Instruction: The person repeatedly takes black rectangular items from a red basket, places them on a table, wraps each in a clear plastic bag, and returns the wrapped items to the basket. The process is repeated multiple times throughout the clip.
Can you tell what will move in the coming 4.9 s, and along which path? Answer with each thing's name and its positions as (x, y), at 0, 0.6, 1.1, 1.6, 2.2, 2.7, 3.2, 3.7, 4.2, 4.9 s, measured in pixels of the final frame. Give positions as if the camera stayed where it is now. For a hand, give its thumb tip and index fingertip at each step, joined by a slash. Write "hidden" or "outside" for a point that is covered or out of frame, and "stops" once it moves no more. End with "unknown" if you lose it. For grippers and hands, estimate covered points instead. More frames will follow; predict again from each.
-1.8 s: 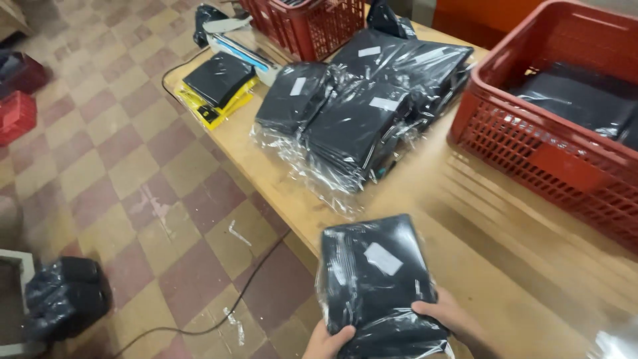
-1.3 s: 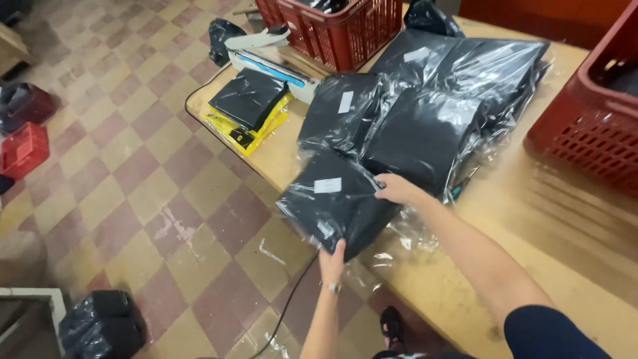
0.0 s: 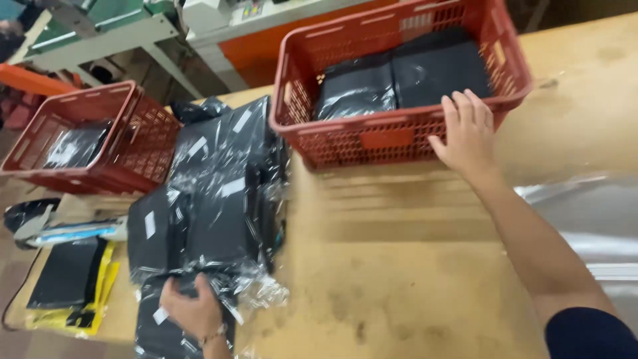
wrapped black pack with white label: (181, 321) (177, 307) stops
red plastic basket: (399, 85) (396, 74) (398, 66) (396, 66) (405, 69) (357, 142) stops
stack of folded black bags: (355, 90) (355, 90) (356, 92) (354, 93) (367, 38) (399, 201) (383, 238) stops
left hand: (200, 278)/(172, 283) (343, 105)/(344, 102) (341, 117)/(325, 113) (341, 105)/(320, 110) outside (343, 195)/(328, 170) (372, 308)/(343, 278) (365, 302)/(360, 291) (361, 300)/(361, 290) (358, 303)/(358, 290)
right hand: (430, 140)/(444, 101) (428, 127)/(446, 103) (426, 116)/(448, 98) (425, 114)/(448, 98) (429, 114)/(443, 93) (460, 167)/(416, 172) (421, 261)/(432, 246) (423, 289)/(438, 290) (416, 277)/(433, 280) (418, 271)/(427, 266)

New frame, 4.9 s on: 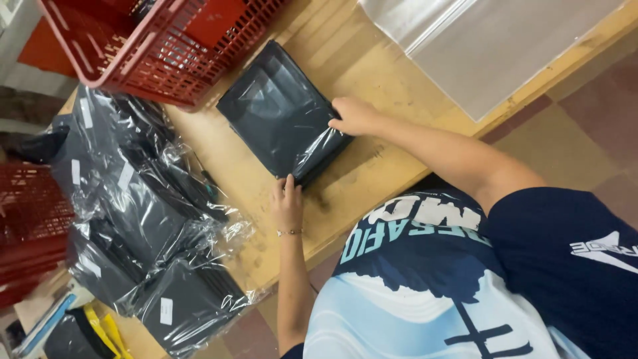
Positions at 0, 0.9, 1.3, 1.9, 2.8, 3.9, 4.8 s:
stack of folded black bags: (284, 115) (287, 115) (284, 118) (282, 122) (282, 117) (260, 120) (290, 143)
left hand: (297, 184)/(291, 175) (301, 188)/(292, 178) (305, 184)/(289, 175) (273, 179)/(271, 178) (329, 155)/(300, 142) (271, 168)/(252, 155) (310, 197)/(296, 190)
right hand: (328, 122)/(335, 113) (324, 125)/(338, 117) (318, 120)/(335, 112) (297, 120)/(306, 108) (307, 114)/(328, 116) (293, 88)/(296, 83) unknown

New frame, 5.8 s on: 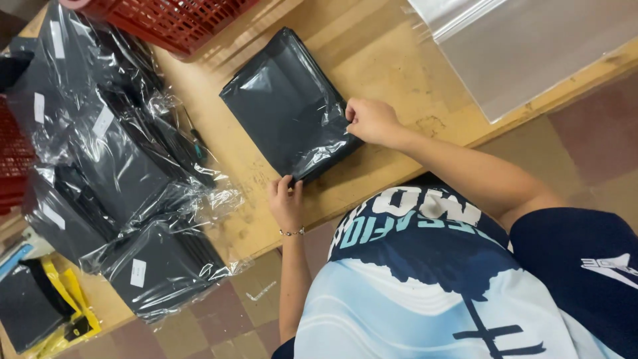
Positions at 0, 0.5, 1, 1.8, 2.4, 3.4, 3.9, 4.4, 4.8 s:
stack of folded black bags: (291, 107) (296, 105) (294, 107) (308, 122) stops
left hand: (297, 181)/(290, 176) (297, 183)/(291, 174) (304, 185)/(282, 173) (433, 52)/(434, 48) outside outside outside outside outside
right hand: (348, 130)/(350, 120) (346, 129)/(356, 116) (346, 131)/(360, 118) outside outside outside outside outside outside

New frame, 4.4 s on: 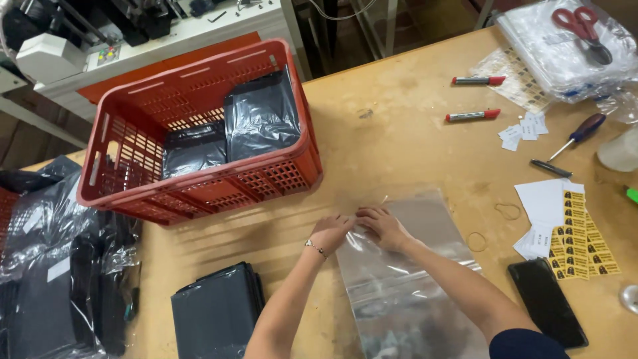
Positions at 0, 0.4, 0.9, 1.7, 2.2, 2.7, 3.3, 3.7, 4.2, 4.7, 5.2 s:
clear plastic bag: (404, 269) (405, 270) (400, 265) (244, 295) (236, 286) (244, 290) (240, 284) (224, 283) (214, 274) (172, 207) (240, 240)
left hand: (345, 229)/(351, 226) (348, 229)/(350, 224) (334, 237)/(337, 234) (172, 277)/(147, 281) outside outside (214, 346)/(206, 346) (169, 358)/outside (118, 338)/(112, 344) (108, 274)/(108, 272) (187, 297)/(188, 296)
right hand: (364, 234)/(354, 222) (363, 235)/(354, 224) (361, 226)/(353, 221) (290, 299)/(293, 297) (262, 284)/(273, 277) (224, 263)/(220, 235) (217, 351)/(223, 342) (256, 319)/(254, 320) (236, 275)/(243, 275) (186, 242)/(194, 240) (250, 266)/(258, 264)

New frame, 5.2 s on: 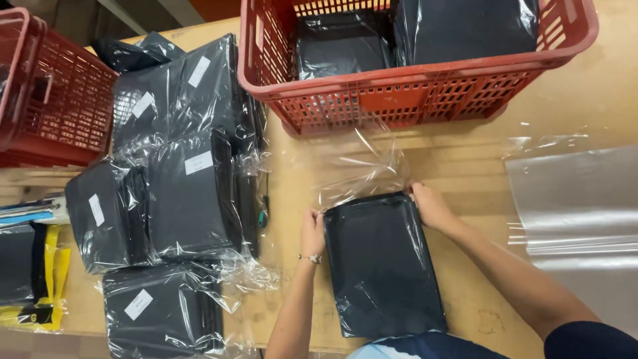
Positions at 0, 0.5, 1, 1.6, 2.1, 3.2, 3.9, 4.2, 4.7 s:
stack of folded black bags: (384, 265) (384, 265) (384, 265) (389, 274) (396, 274) (387, 276) (386, 278) (389, 282) (393, 282)
clear plastic bag: (361, 165) (366, 159) (373, 176) (380, 179) (377, 176) (371, 184) (363, 186) (373, 186) (376, 193)
left hand: (321, 216)/(320, 215) (329, 223)/(327, 226) (334, 232)/(335, 234) (348, 229)/(328, 235) (345, 217)/(333, 234) (331, 236)/(328, 236) (330, 238)/(333, 239) (336, 256)/(340, 251) (332, 251)/(332, 248)
right hand: (404, 196)/(410, 195) (407, 203)/(416, 203) (433, 223)/(428, 221) (429, 225)/(434, 224) (423, 222)/(443, 225) (434, 222)/(428, 217) (414, 226)/(413, 223) (425, 249)/(415, 237) (429, 240)/(431, 236)

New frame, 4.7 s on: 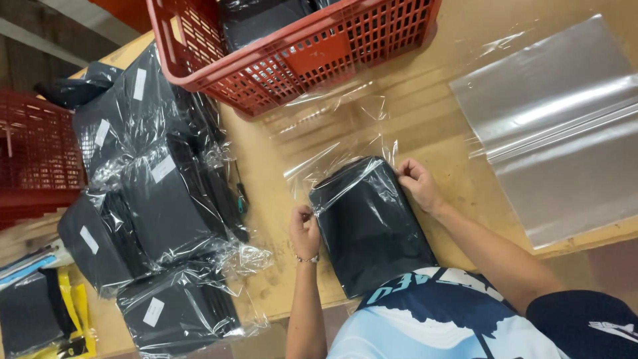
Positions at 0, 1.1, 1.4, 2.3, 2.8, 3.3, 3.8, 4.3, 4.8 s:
stack of folded black bags: (372, 225) (368, 227) (367, 226) (369, 230) (364, 229) (341, 224) (294, 178) (326, 193) (327, 189)
clear plastic bag: (337, 150) (337, 158) (342, 164) (346, 165) (350, 191) (341, 237) (293, 197) (329, 198) (331, 197)
left hand: (313, 215)/(311, 212) (314, 226)/(315, 221) (319, 236)/(317, 228) (313, 225)/(316, 230) (328, 279)/(329, 275) (246, 265)/(249, 288) (177, 266)/(187, 292) (296, 271)/(295, 274) (345, 235)/(346, 235)
right hand: (398, 178)/(398, 174) (405, 193)/(394, 187) (407, 199)/(400, 195) (407, 206)/(410, 212) (422, 223)/(429, 227) (432, 179)/(445, 188) (404, 105)/(427, 119) (401, 191)/(413, 195) (395, 208)/(405, 208)

